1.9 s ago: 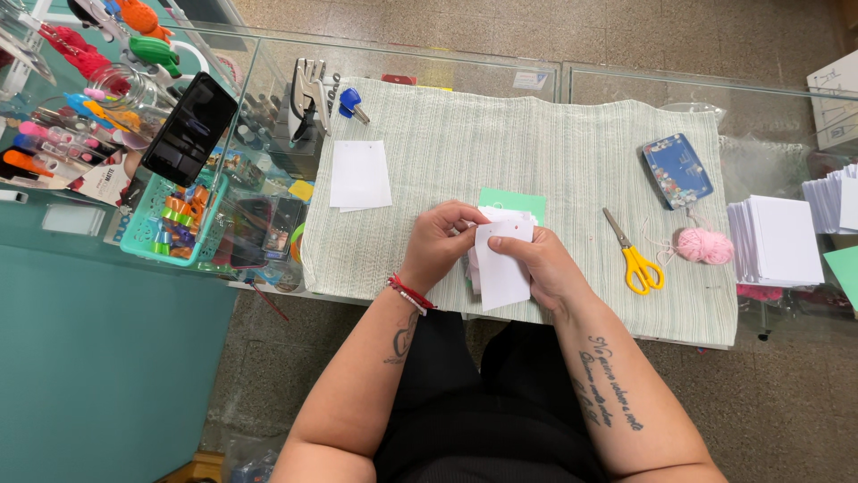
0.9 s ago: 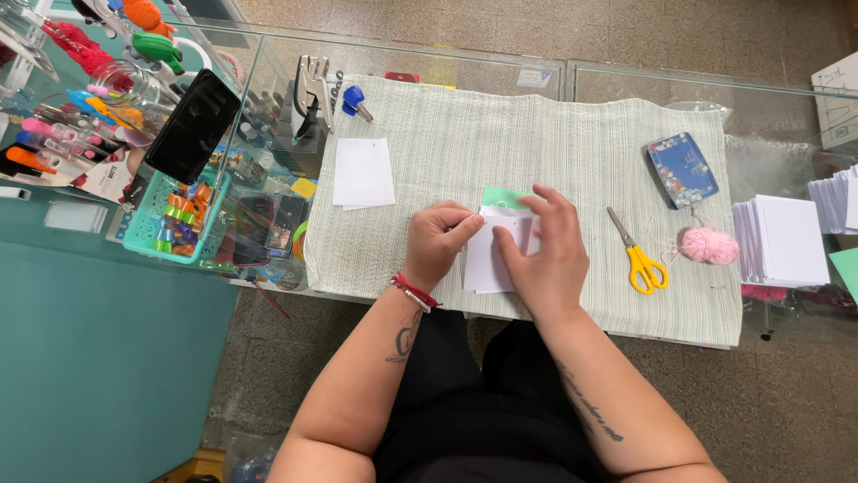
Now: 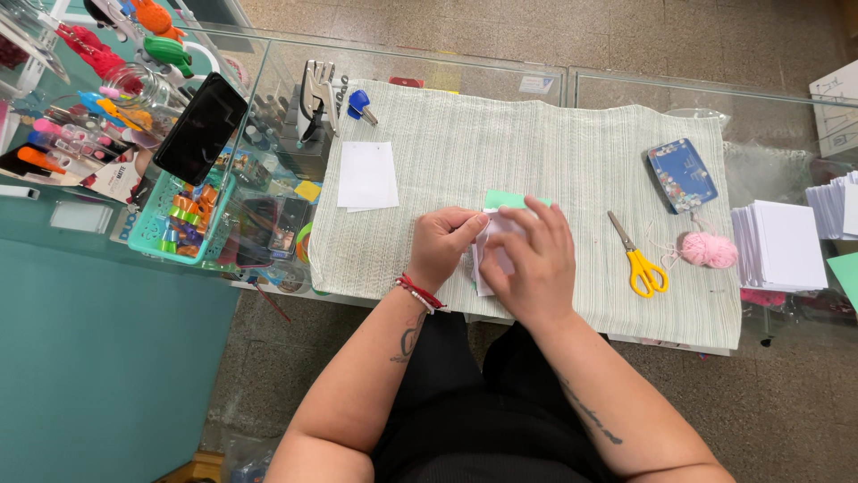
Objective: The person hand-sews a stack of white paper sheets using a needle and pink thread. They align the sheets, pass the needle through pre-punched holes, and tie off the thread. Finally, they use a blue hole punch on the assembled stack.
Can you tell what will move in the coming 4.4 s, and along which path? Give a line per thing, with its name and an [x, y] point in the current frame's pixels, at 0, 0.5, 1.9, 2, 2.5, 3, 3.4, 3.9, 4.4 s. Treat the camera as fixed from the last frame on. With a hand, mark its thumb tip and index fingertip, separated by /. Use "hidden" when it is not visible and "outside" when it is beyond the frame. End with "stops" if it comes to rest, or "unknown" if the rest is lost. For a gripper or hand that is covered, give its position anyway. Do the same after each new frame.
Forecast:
pink thread: [488, 231] [505, 236] [505, 236] [505, 236] [505, 236] [505, 236] [521, 249] [532, 239] [520, 231]
left hand: [481, 214]/[489, 214] [484, 215]/[490, 215] [466, 217]/[469, 223] stops
right hand: [492, 244]/[493, 247] [533, 235]/[540, 218] [506, 244]/[500, 228] [497, 243]/[493, 230] [522, 232]/[518, 228] [508, 274]/[507, 268] [523, 250]/[530, 257] [556, 233]/[545, 224] [525, 235]/[523, 222]

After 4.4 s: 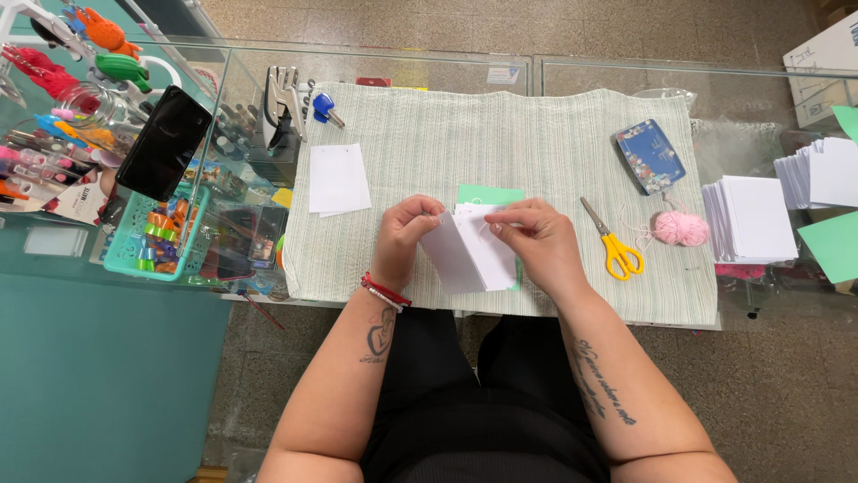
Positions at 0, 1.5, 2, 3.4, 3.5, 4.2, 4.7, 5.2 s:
white punched paper sheet: [452, 254] [460, 257] [471, 255] [472, 259] [471, 260] [472, 262] [472, 261] [482, 259]
pink thread: [484, 224] [452, 215] [463, 210] [461, 215] [459, 216] [462, 220] [460, 224] [486, 216]
left hand: [436, 218]/[441, 222] [446, 218]/[448, 222] [448, 213]/[447, 203] [454, 218]/[454, 224] [456, 218]/[456, 225] [457, 220]/[458, 226] [447, 210]/[453, 213] [480, 239]/[477, 206]
right hand: [494, 227]/[491, 214] [467, 224]/[457, 222] [467, 216]/[465, 217] [472, 233]/[471, 211] [464, 238]/[463, 217] [465, 225]/[465, 218] [463, 223]/[464, 222] [484, 206]/[487, 209]

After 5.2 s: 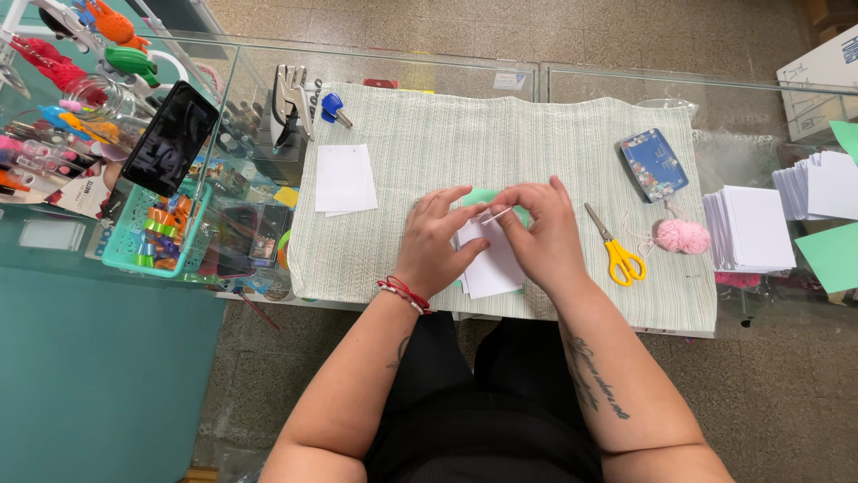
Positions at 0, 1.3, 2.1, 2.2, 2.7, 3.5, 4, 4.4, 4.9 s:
white punched paper sheet: [345, 177] [345, 177] [346, 174] [346, 175] [349, 173] [413, 237] [401, 237] stops
pink thread: [493, 217] [483, 257] stops
left hand: [487, 240]/[484, 207] [376, 196]/[343, 167] [333, 174]/[312, 157] [334, 176]/[316, 163] [343, 179]/[316, 156] [424, 244]/[406, 196] [423, 232]/[416, 210] [420, 236]/[420, 226] [424, 239]/[423, 229]
right hand: [492, 207]/[495, 210] [531, 258]/[505, 217] [538, 246]/[531, 227] [537, 245]/[532, 228] [535, 248]/[528, 236] [458, 259]/[458, 208] [435, 244]/[431, 200] [433, 234]/[427, 225] [438, 239]/[434, 234]

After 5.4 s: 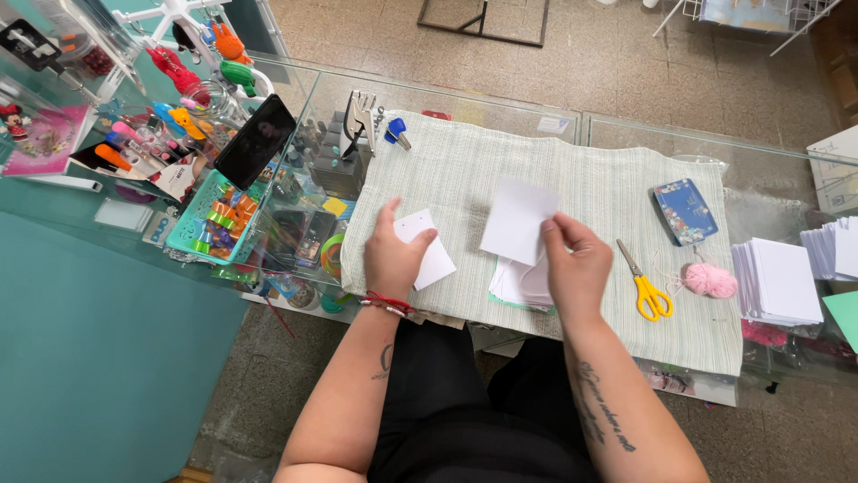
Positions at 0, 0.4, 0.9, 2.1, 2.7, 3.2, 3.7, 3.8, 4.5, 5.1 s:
white punched paper sheet: [517, 221] [527, 273] [548, 282] [546, 280] [545, 282] [547, 283] [544, 280] [542, 280] [531, 278] [526, 267]
pink thread: [539, 261] [539, 261] [539, 261] [544, 227] [542, 231] [539, 234] [541, 236] [537, 236] [532, 244] [527, 241]
left hand: [433, 234]/[398, 201] [513, 262]/[511, 271] [511, 266]/[515, 268] [516, 246]/[518, 244] [521, 249]/[525, 246] [523, 253]/[526, 250] [527, 253]/[529, 250] [520, 247]/[524, 247] [524, 245]/[526, 245] [498, 240]/[498, 242]
right hand: [548, 224]/[552, 212] [553, 266]/[554, 257] [561, 268]/[556, 265] [546, 255]/[545, 264] [543, 256]/[544, 263] [545, 254]/[549, 265] [545, 255]/[552, 271] [542, 257]/[549, 271] [530, 248]/[535, 251] [539, 252]/[544, 254]

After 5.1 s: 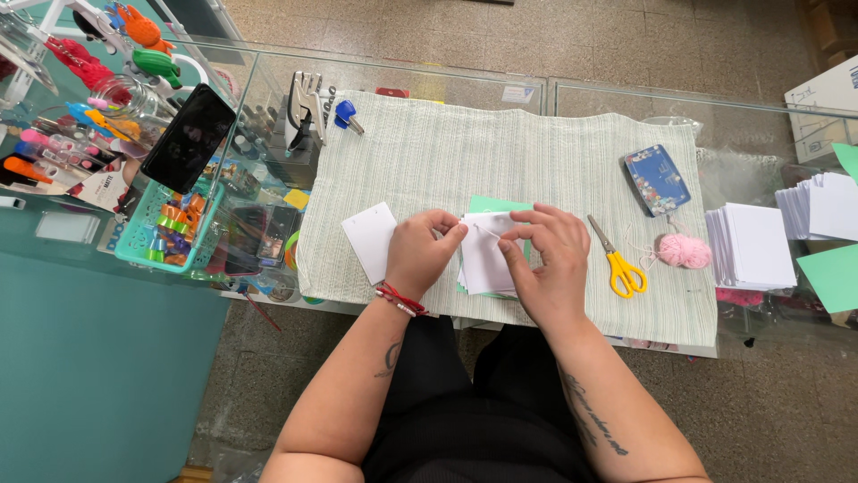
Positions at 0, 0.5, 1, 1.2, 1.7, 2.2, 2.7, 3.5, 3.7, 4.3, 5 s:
pink thread: [483, 231] [488, 246] [497, 230] [497, 230] [497, 230] [501, 233] [494, 236] [497, 239] [501, 229] [485, 224] [484, 229]
left hand: [460, 227]/[461, 228] [486, 258]/[492, 248] [453, 231]/[460, 213] [485, 242]/[477, 218] [483, 247]/[480, 218] [499, 235]/[486, 242] [479, 236]/[477, 240] [475, 234]/[477, 241] [475, 231]/[477, 238] [470, 229]/[471, 233] [478, 235]/[475, 237]
right hand: [500, 239]/[506, 241] [491, 246]/[496, 244] [525, 266]/[523, 254] [519, 273]/[519, 257] [505, 274]/[510, 259] [478, 287]/[488, 261] [527, 264]/[509, 266] [519, 267]/[514, 259] [532, 253]/[508, 243] [494, 229]/[495, 218] [488, 236]/[494, 219]

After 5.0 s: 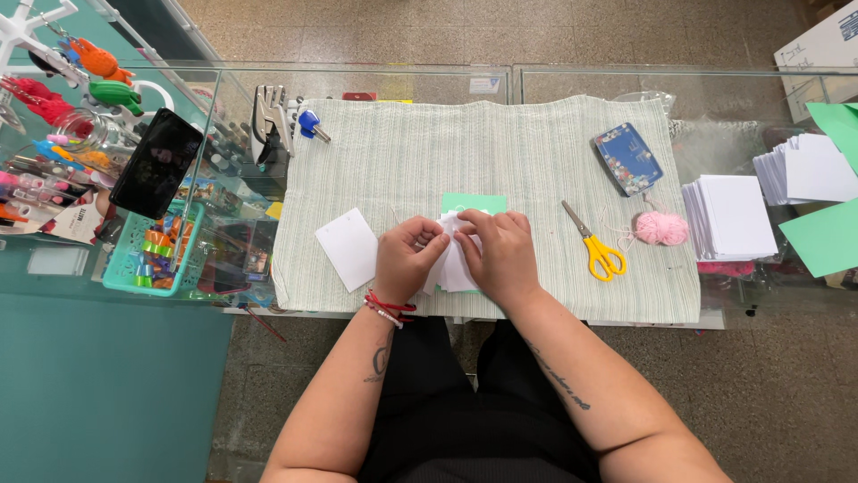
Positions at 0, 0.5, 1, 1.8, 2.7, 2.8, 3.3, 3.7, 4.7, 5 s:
white punched paper sheet: [454, 259] [449, 265] [448, 268] [447, 265] [441, 270] stops
white punched paper sheet: [349, 248] [349, 248] [349, 248] [349, 248] [349, 248] [353, 250] [352, 250] [353, 254] [363, 258] [376, 271]
pink thread: [453, 227] [456, 223] [455, 229] [442, 223] [418, 252] stops
left hand: [447, 234]/[445, 236] [451, 233]/[449, 236] [454, 234]/[453, 230] [440, 229]/[443, 229] [339, 235]/[318, 216] [347, 247]/[323, 227] [347, 245]/[326, 223] [342, 243]/[337, 234] [375, 259]/[380, 252] [381, 261]/[382, 255]
right hand: [458, 233]/[461, 216] [468, 232]/[459, 212] [466, 238]/[453, 218] [474, 230]/[458, 219] [462, 236]/[461, 232] [465, 235]/[459, 230] [475, 235]/[461, 221] [472, 234]/[461, 220] [373, 257]/[376, 262] [395, 249]/[399, 246]

